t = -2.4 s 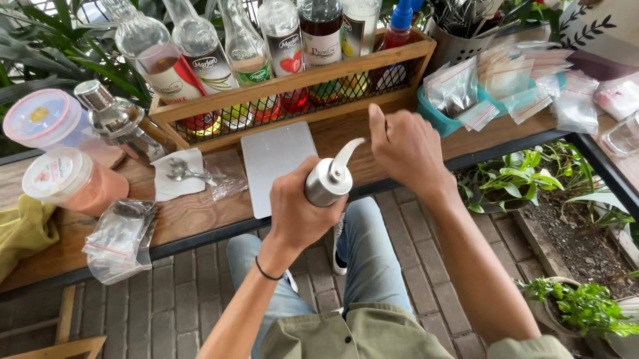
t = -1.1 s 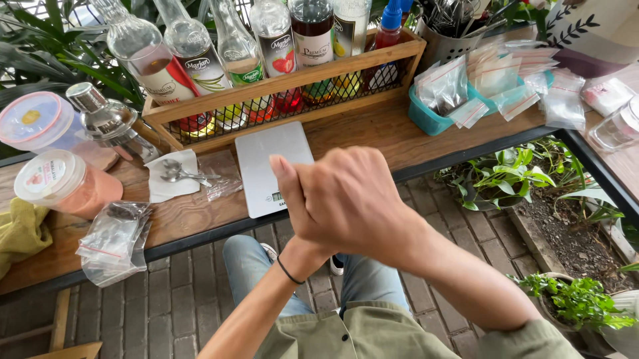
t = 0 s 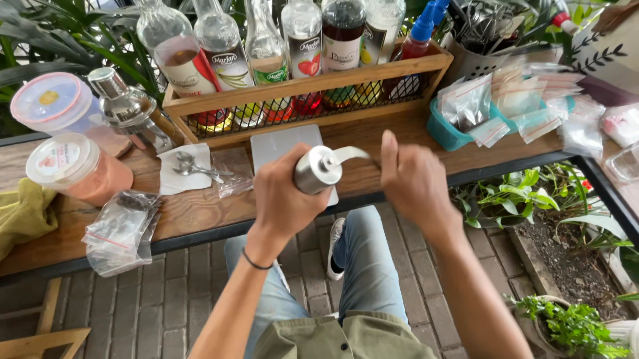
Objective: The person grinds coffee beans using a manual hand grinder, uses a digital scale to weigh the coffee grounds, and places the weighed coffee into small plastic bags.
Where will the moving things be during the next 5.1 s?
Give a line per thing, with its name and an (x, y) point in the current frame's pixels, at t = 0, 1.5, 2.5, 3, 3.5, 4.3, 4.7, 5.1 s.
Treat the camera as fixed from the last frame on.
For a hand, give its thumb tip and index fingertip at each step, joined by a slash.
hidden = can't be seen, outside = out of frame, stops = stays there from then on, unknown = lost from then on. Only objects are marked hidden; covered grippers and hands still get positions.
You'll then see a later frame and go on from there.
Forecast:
steel grinder body: (310, 175) (317, 176) (376, 230) (307, 164) (323, 161) (369, 218) (294, 159) (341, 183)
crank handle with black knob: (353, 153) (356, 145) (396, 216) (354, 142) (364, 163) (380, 194) (340, 144) (373, 188)
round steel grinder lid: (324, 165) (335, 167) (397, 227) (320, 147) (336, 147) (387, 210) (307, 144) (355, 173)
left hand: (326, 173)/(320, 165) (325, 182)/(325, 161) (377, 236)/(379, 219) (324, 166)/(314, 153) (338, 169)/(323, 159) (365, 224)/(362, 213) (313, 164)/(297, 153) (351, 198)/(333, 187)
right hand: (373, 143)/(385, 184) (375, 127)/(385, 162) (348, 108)/(382, 166) (385, 139)/(408, 188) (359, 192)/(378, 228) (327, 102)/(352, 154) (370, 145)/(386, 191) (333, 206)/(361, 243)

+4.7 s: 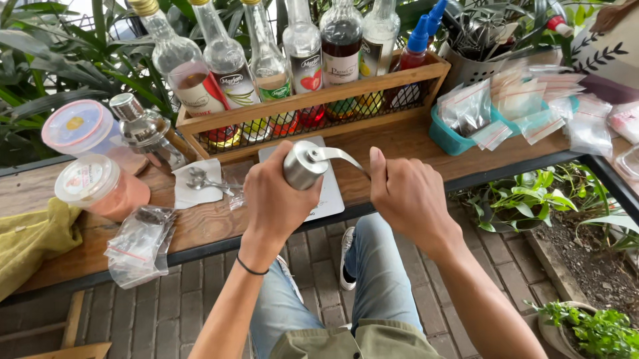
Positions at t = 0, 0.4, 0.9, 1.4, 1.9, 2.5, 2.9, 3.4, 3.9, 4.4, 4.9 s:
steel grinder body: (299, 171) (345, 193) (354, 210) (364, 228) (303, 186) (346, 213) (375, 231) (312, 169) (319, 183) (364, 220) (311, 186)
crank handle with black knob: (342, 155) (373, 196) (369, 188) (366, 183) (349, 160) (376, 193) (376, 182) (352, 159) (360, 180) (367, 200) (351, 150)
round steel grinder lid: (310, 157) (358, 182) (369, 200) (380, 218) (312, 174) (370, 177) (395, 224) (323, 155) (336, 162) (378, 209) (318, 171)
left hand: (317, 175)/(301, 165) (355, 206)/(337, 196) (384, 207)/(374, 194) (384, 235)/(374, 217) (325, 179)/(311, 177) (357, 185)/(345, 195) (386, 234)/(388, 201) (327, 174)/(315, 168) (339, 177)/(323, 154) (373, 226)/(367, 209) (336, 182)/(320, 178)
right hand: (371, 155)/(389, 199) (334, 214)/(363, 249) (306, 170)/(348, 214) (344, 105)/(364, 151) (381, 146)/(403, 185) (331, 247)/(282, 200) (366, 109)/(331, 42) (386, 178)/(379, 119) (353, 207)/(315, 165) (309, 126)/(265, 81) (389, 144)/(358, 89)

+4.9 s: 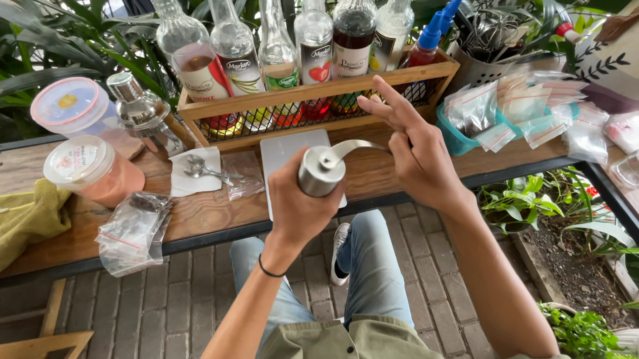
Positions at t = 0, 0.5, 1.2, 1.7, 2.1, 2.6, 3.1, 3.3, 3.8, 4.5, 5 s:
steel grinder body: (316, 179) (316, 174) (374, 228) (304, 180) (357, 192) (313, 195) (364, 224) (363, 237) (280, 194) (358, 233) (283, 178)
crank handle with black knob: (360, 144) (393, 207) (359, 201) (335, 137) (376, 201) (331, 144) (362, 197) (352, 202) (317, 156) (361, 217) (318, 154)
round steel grinder lid: (324, 164) (325, 156) (387, 217) (309, 163) (373, 187) (318, 181) (382, 214) (376, 226) (287, 181) (375, 226) (288, 162)
left hand: (342, 176)/(327, 171) (343, 174)/(336, 162) (393, 222)/(394, 204) (331, 171)/(318, 166) (369, 201)/(364, 194) (341, 187)/(324, 194) (379, 226)/(374, 202) (379, 237)/(374, 219) (300, 180)/(289, 178) (367, 228)/(355, 228) (307, 170)/(293, 163)
right hand: (401, 139)/(372, 80) (375, 201)/(350, 154) (287, 133)/(252, 92) (368, 128)/(343, 74) (292, 234)/(230, 202) (355, 107)/(321, 73) (309, 118)/(276, 75) (313, 137)/(288, 110) (345, 138)/(326, 110) (290, 138)/(249, 95) (365, 170)/(332, 117)

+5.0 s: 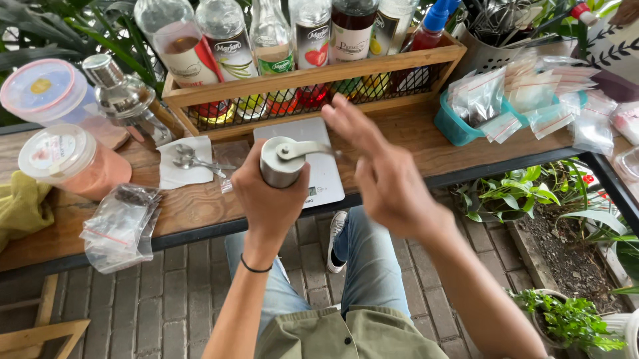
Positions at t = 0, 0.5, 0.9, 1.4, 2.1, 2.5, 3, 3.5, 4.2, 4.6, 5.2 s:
steel grinder body: (278, 172) (347, 210) (299, 173) (352, 223) (384, 153) (395, 146) (389, 133) stops
crank handle with black knob: (316, 148) (338, 151) (361, 154) (350, 178) (459, 129) (469, 124) (457, 108) (485, 72) (448, 136) (463, 142) (450, 123)
round steel grinder lid: (284, 155) (294, 154) (303, 153) (360, 214) (397, 140) (399, 135) (393, 121) (396, 124) (395, 124) stops
left hand: (304, 163)/(289, 156) (334, 206)/(342, 197) (328, 165)/(318, 169) (386, 221)/(366, 219) (409, 152)/(399, 139) (412, 140)/(407, 125) (410, 125)/(405, 125) (408, 133)/(401, 129) (415, 128)/(404, 127) stops
right hand: (366, 164)/(332, 106) (365, 125)/(341, 58) (388, 168)/(365, 97) (330, 94)/(298, 57) (441, 147)/(441, 127) (442, 139)/(440, 129) (442, 128)/(433, 117) (477, 103)/(471, 88) (430, 155)/(447, 142) (439, 177)/(449, 152) (436, 146)/(447, 148)

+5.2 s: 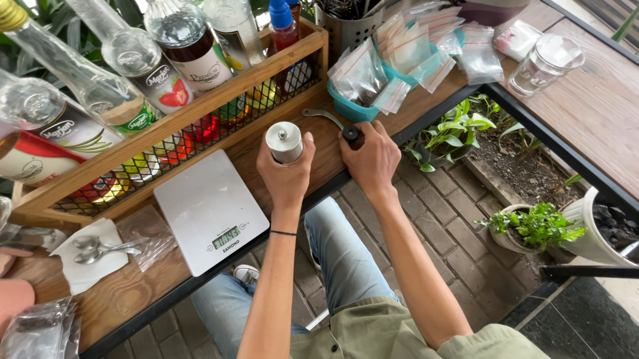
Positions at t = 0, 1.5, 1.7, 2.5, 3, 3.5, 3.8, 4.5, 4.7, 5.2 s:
steel grinder body: (286, 150) (289, 151) (289, 151) (286, 155) (287, 147) (261, 152) (261, 155) (276, 153) (282, 152) (299, 162)
crank handle with black knob: (332, 119) (301, 141) stops
round steel grinder lid: (284, 137) (290, 139) (290, 139) (282, 142) (287, 112) (297, 117) (293, 127) (298, 124) stops
left hand: (308, 136)/(292, 134) (157, 265)/(151, 251) (158, 263)/(150, 254) (304, 175)/(285, 141) (300, 168)/(291, 148) (279, 174)/(264, 155) (279, 176)/(266, 155) (282, 169)/(270, 161) (289, 169)/(285, 166) (318, 178)/(306, 183)
right hand: (342, 136)/(354, 134) (348, 145)/(350, 130) (300, 152)/(306, 120) (265, 156)/(271, 127) (270, 129)/(270, 100) (291, 136)/(296, 102) (283, 139)/(294, 114) (237, 174)/(247, 143) (246, 160)/(255, 159) (272, 193)/(285, 183)

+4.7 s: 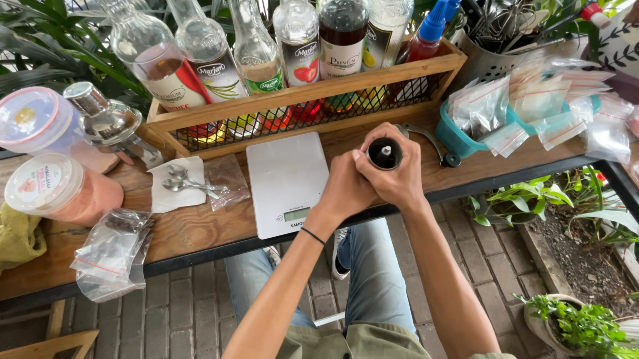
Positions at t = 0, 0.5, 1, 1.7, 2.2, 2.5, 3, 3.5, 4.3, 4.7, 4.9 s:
steel grinder body: (383, 156) (409, 171) (411, 148) (395, 154) (403, 135) (409, 125) (378, 139) (373, 144) (358, 131) stops
steel grounds cup: hidden hidden hidden hidden (391, 170) (389, 169) (383, 188) (377, 185) (371, 175) stops
left hand: (381, 173)/(377, 169) (421, 192)/(406, 193) (428, 175)/(418, 155) (405, 167)/(394, 160) (403, 171)/(391, 165) (403, 166)/(394, 162) (400, 172)/(391, 173) (400, 168)/(384, 169) (406, 201)/(371, 171) (229, 206)/(225, 193) (228, 204)/(226, 194)
right hand: (353, 151)/(362, 153) (378, 190)/(389, 186) (382, 154)/(389, 155) (373, 166)/(377, 144) (381, 134)/(386, 126) (389, 118)/(406, 106) (370, 149)/(381, 123) (380, 155)/(375, 128) (370, 150)/(378, 115) (387, 146)/(385, 109) (388, 144)/(387, 109)

